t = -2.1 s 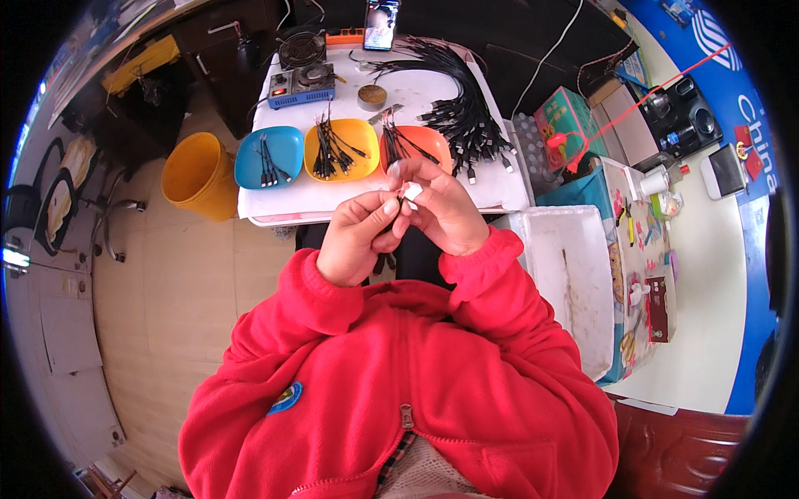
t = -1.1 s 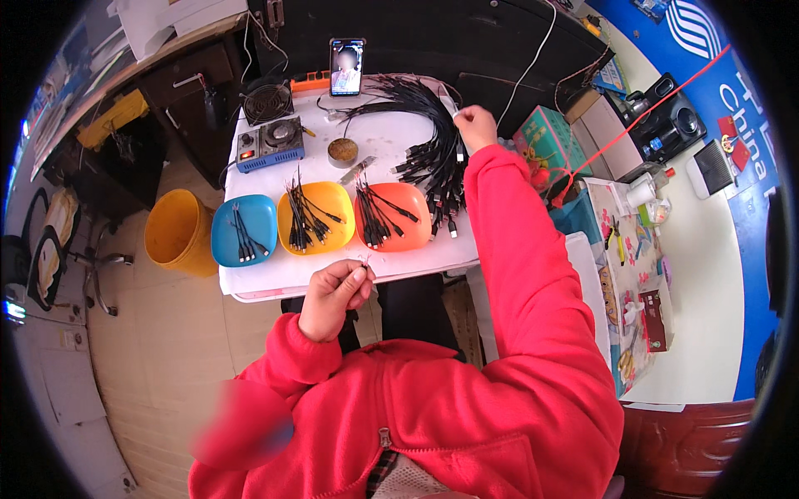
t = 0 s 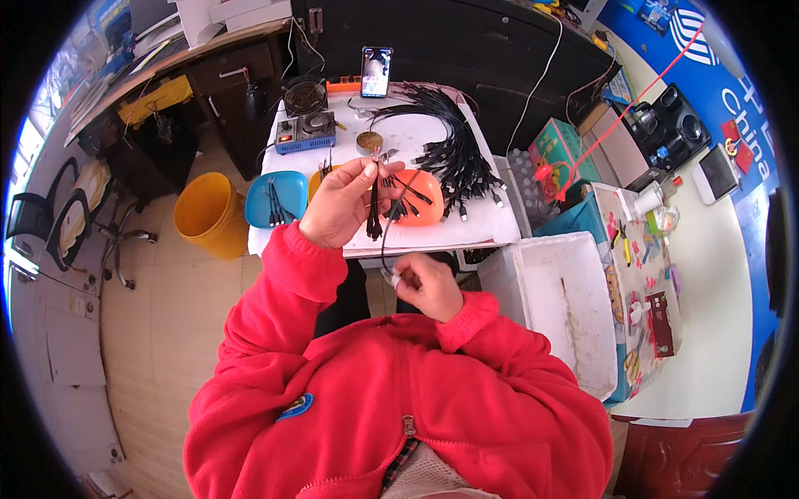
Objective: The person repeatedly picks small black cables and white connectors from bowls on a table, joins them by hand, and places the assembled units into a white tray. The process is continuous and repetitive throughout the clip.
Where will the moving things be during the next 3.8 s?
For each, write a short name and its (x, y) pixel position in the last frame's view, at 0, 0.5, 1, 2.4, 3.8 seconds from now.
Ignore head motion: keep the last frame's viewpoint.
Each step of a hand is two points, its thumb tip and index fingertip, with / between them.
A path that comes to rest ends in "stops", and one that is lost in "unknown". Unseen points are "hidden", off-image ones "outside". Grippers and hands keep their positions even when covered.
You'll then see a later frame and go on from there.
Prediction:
bunch of short black cables: (375, 202) (355, 233) (385, 243) (409, 253) (401, 252)
long black USB cable: (385, 243) (374, 310) (403, 230) hidden hidden
left hand: (369, 164)/(383, 168) (351, 199)/(364, 209) (382, 240)/(394, 246) (401, 256)/(413, 265) (395, 257)/(403, 263)
right hand: (397, 284)/(400, 271) (375, 302)/(377, 294) (421, 207)/(420, 197) (422, 245)/(418, 239) (418, 234)/(414, 232)

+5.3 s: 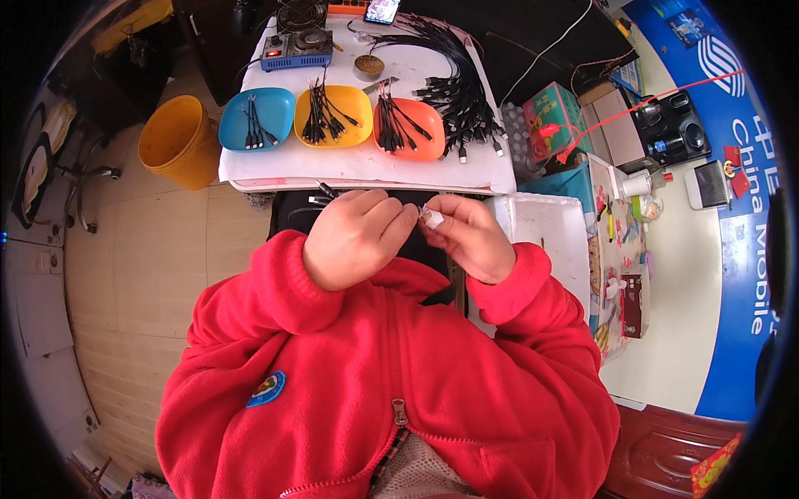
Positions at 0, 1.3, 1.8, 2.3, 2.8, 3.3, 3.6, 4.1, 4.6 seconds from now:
bunch of short black cables: (325, 196) (414, 216) (411, 230) (396, 218) (383, 271) (410, 235) (406, 227) (410, 230) (381, 298)
left hand: (400, 226)/(407, 212) (406, 228)/(406, 221) (400, 237)/(404, 242) (391, 218)/(398, 220) (385, 213)/(397, 225) (399, 235)/(402, 236) (396, 225)/(405, 225) (401, 232)/(405, 229) (402, 238)/(414, 251)
right hand: (428, 214)/(420, 221) (434, 224)/(436, 209) (433, 229)/(429, 213) (455, 214)/(454, 211) (422, 226)/(425, 210) (422, 236)/(419, 227) (425, 231)/(429, 211) (430, 225)/(420, 234) (423, 239)/(430, 230)

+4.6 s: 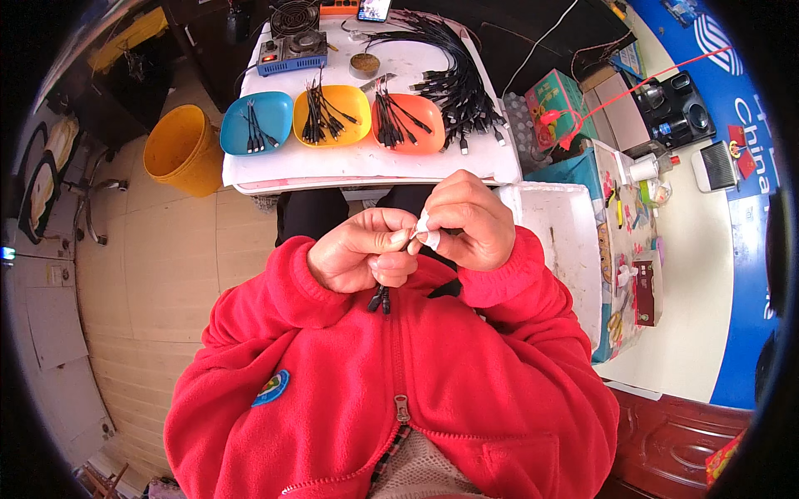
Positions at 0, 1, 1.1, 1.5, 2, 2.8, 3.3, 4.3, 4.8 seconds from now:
bunch of short black cables: (382, 292) (414, 202) (414, 201) (425, 189) (392, 217) (368, 54) hidden hidden hidden
long black USB cable: hidden hidden hidden hidden hidden (292, 153) (252, 168) (258, 163) (258, 162)
left hand: (400, 231)/(413, 243) (389, 204)/(408, 208) (392, 207)/(403, 208) (403, 190)/(425, 188) (415, 187)/(432, 193) (362, 56)/(362, 52) (352, 67)/(352, 68) (353, 62)/(353, 62) (349, 62)/(349, 61)
right hand: (422, 231)/(427, 221) (458, 167)/(454, 162) (459, 165)/(456, 157) (478, 152)/(470, 148) (431, 183)/(435, 180) (365, 215)/(359, 221) (352, 251)/(351, 254) stops

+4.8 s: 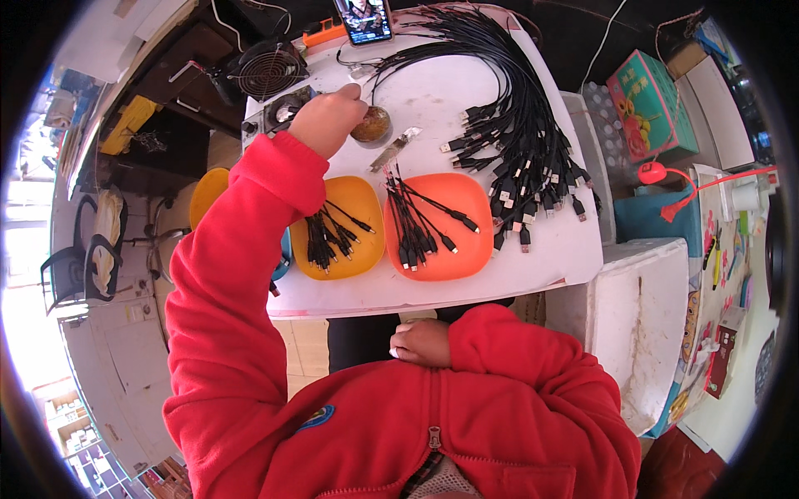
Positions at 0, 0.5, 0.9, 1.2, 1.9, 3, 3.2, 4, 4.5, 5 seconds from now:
bunch of short black cables: hidden (275, 117) (261, 129) (248, 141) (207, 184) outside (416, 497) (576, 271) hidden hidden
long black USB cable: (273, 288) (266, 294) (263, 294) (259, 290) (248, 333) hidden hidden hidden hidden hidden
bunch of short black cables: hidden hidden hidden hidden hidden hidden hidden hidden (260, 234) (238, 234)
left hand: (353, 118)/(354, 116) (271, 120)/(270, 116) (272, 117)/(271, 113) (272, 117)/(271, 114) (219, 179)/(216, 171) outside outside (327, 306)/(334, 300) (251, 225)/(244, 228) (234, 223)/(234, 223)
right hand: (394, 354)/(401, 352) (396, 351)/(399, 348) (395, 351)/(401, 349) (395, 350)/(402, 350) (396, 347)/(397, 342) (356, 498)/(364, 462) outside/(434, 461) (571, 294)/(573, 299) (617, 297)/(624, 304) (351, 215)/(362, 211)

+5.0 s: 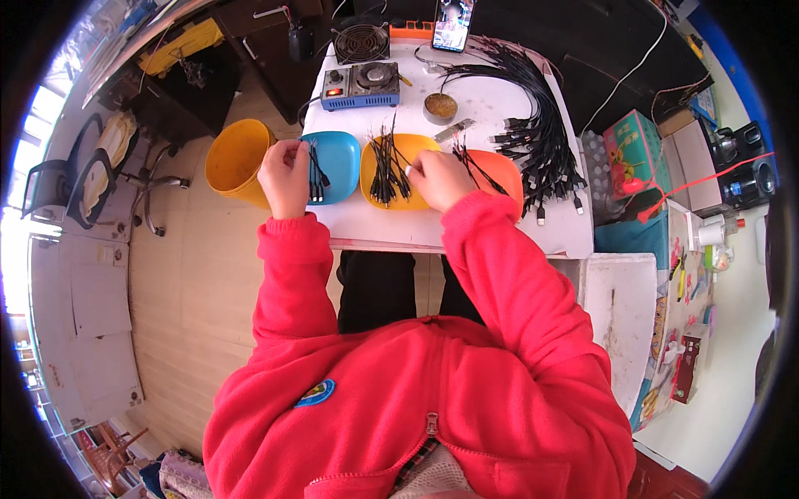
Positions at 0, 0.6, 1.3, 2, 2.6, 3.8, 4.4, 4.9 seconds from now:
bunch of short black cables: (303, 156) (355, 212) (417, 267) (440, 280) (440, 247) (440, 257) (464, 257) (464, 275)
left hand: (303, 145)/(299, 147) (353, 187)/(363, 185) (412, 243)/(424, 236) (430, 281)/(447, 282) (437, 258)/(446, 251) (433, 232)/(447, 226) (458, 259)/(469, 250) (461, 277)/(473, 284)
right hand: (412, 168)/(419, 169) (404, 165)/(412, 168) (440, 268)/(448, 261) (460, 266)/(454, 254) (454, 241)/(444, 231) (449, 265)/(461, 262) (476, 254)/(477, 246) (486, 268)/(480, 254)

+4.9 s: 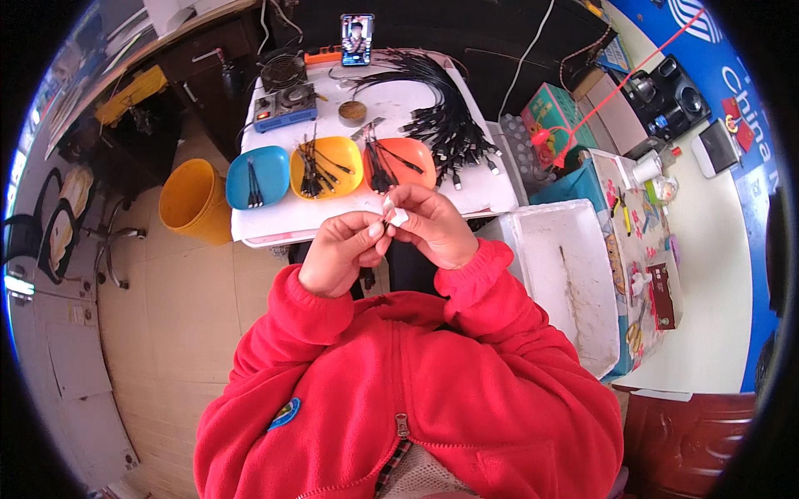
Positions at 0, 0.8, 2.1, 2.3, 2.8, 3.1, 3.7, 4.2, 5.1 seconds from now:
bunch of short black cables: (381, 225) (377, 214) (341, 257) (335, 255) (364, 223) (370, 227) (375, 239) (379, 237) (384, 248)
long black USB cable: hidden (474, 110) (366, 335) (366, 332) (367, 338) (368, 337) (369, 337) (370, 337) (373, 331)
left hand: (378, 226)/(390, 230) (373, 216)/(383, 225) (338, 251)/(353, 268) (334, 223)/(351, 233) (358, 227)/(373, 229) (366, 230)/(380, 232) (365, 242)/(383, 249) (370, 242)/(386, 247) (378, 252)/(394, 256)
right hand: (397, 213)/(391, 204) (480, 119)/(485, 124) (380, 218)/(371, 203) (377, 216)/(376, 206) (387, 223)/(383, 209) (386, 223)/(385, 214) (396, 226)/(390, 222) (400, 231)/(398, 221) (387, 232)/(382, 209)

